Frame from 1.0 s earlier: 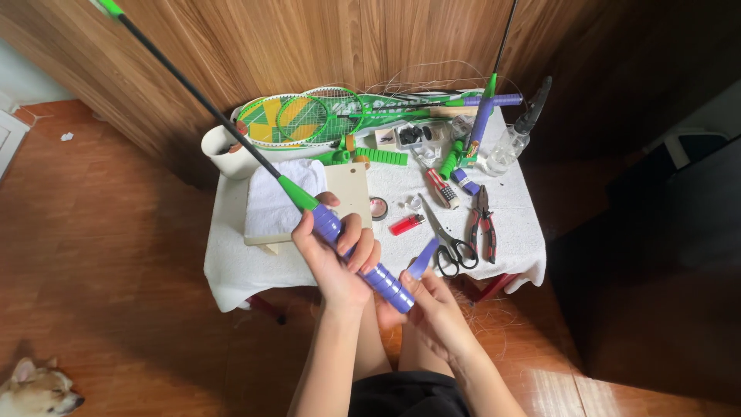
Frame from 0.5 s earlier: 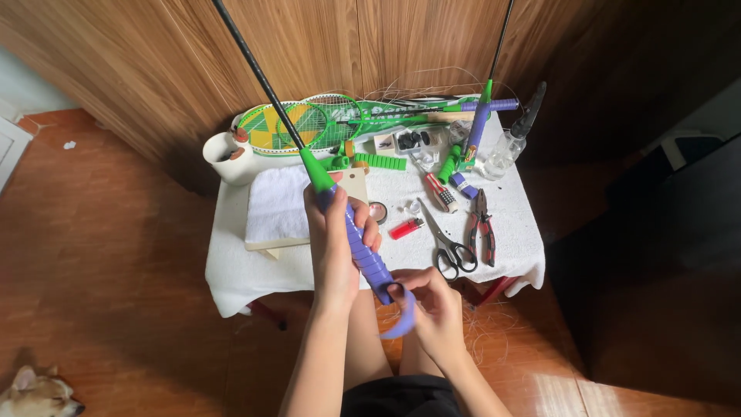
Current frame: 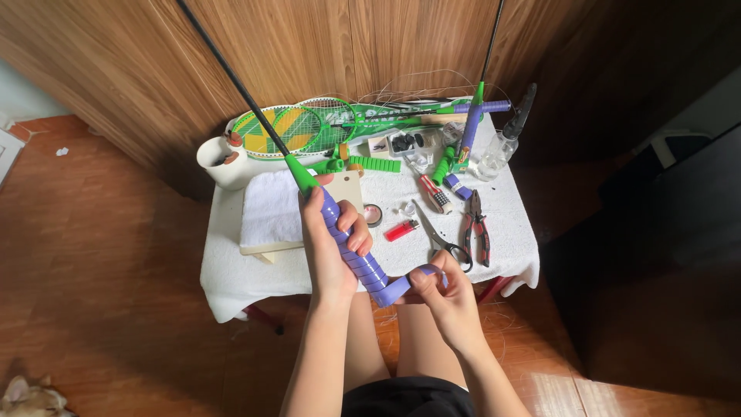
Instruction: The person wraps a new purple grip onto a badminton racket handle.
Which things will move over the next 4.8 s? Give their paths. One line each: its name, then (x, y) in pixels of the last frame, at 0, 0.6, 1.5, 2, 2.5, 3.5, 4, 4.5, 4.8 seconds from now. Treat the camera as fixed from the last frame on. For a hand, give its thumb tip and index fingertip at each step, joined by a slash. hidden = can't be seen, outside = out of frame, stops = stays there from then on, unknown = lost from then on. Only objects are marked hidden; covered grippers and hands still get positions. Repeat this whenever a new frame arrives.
green and black badminton racket with purple handle: (302, 176) (290, 180) (303, 169) (302, 170) (294, 183) (291, 180) (290, 180) (281, 185) (268, 196)
left hand: (314, 190)/(333, 180) (294, 197)/(321, 174) (318, 177)/(336, 178) (317, 178)/(335, 178) (299, 194)/(327, 178) (328, 184)/(322, 174) (319, 186)/(320, 175) (311, 190)/(316, 178) (300, 208)/(301, 191)
right hand: (417, 273)/(426, 279) (408, 272)/(403, 280) (395, 284)/(405, 284) (402, 273)/(412, 281) (402, 279)/(403, 285) (402, 265)/(407, 270) (398, 263)/(408, 273) (396, 272)/(401, 278) (401, 278)/(396, 272)

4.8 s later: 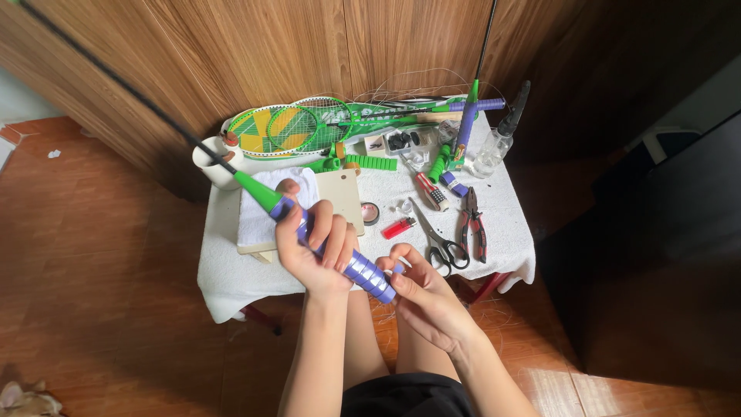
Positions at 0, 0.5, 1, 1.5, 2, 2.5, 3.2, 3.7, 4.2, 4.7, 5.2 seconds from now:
green and black badminton racket with purple handle: (263, 195) (276, 197) (266, 201) (258, 198) (256, 202) (256, 203) (251, 193) (260, 179) (272, 169) (264, 179) (229, 223)
purple grip tape strip: (396, 271) (391, 284) (390, 280) (375, 286) (382, 266) (384, 268) (379, 275) (386, 251) (393, 253) (394, 251) (389, 273)
left hand: (295, 206)/(296, 190) (308, 197)/(318, 186) (296, 198)/(311, 186) (284, 192)/(307, 184) (296, 189)/(291, 191) (299, 191)/(295, 193) (290, 184)/(286, 186) (295, 175)/(293, 178) (310, 174)/(302, 174) (301, 184)/(295, 184) (272, 230)/(271, 210)
right hand: (397, 275)/(393, 270) (382, 300)/(396, 268) (408, 278)/(411, 276) (380, 308)/(390, 260) (377, 282)/(401, 246) (378, 281)/(401, 255) (385, 282)/(379, 278) (396, 253)/(400, 250) (393, 250)/(399, 257) (392, 254)/(395, 259) (387, 284)/(389, 268)

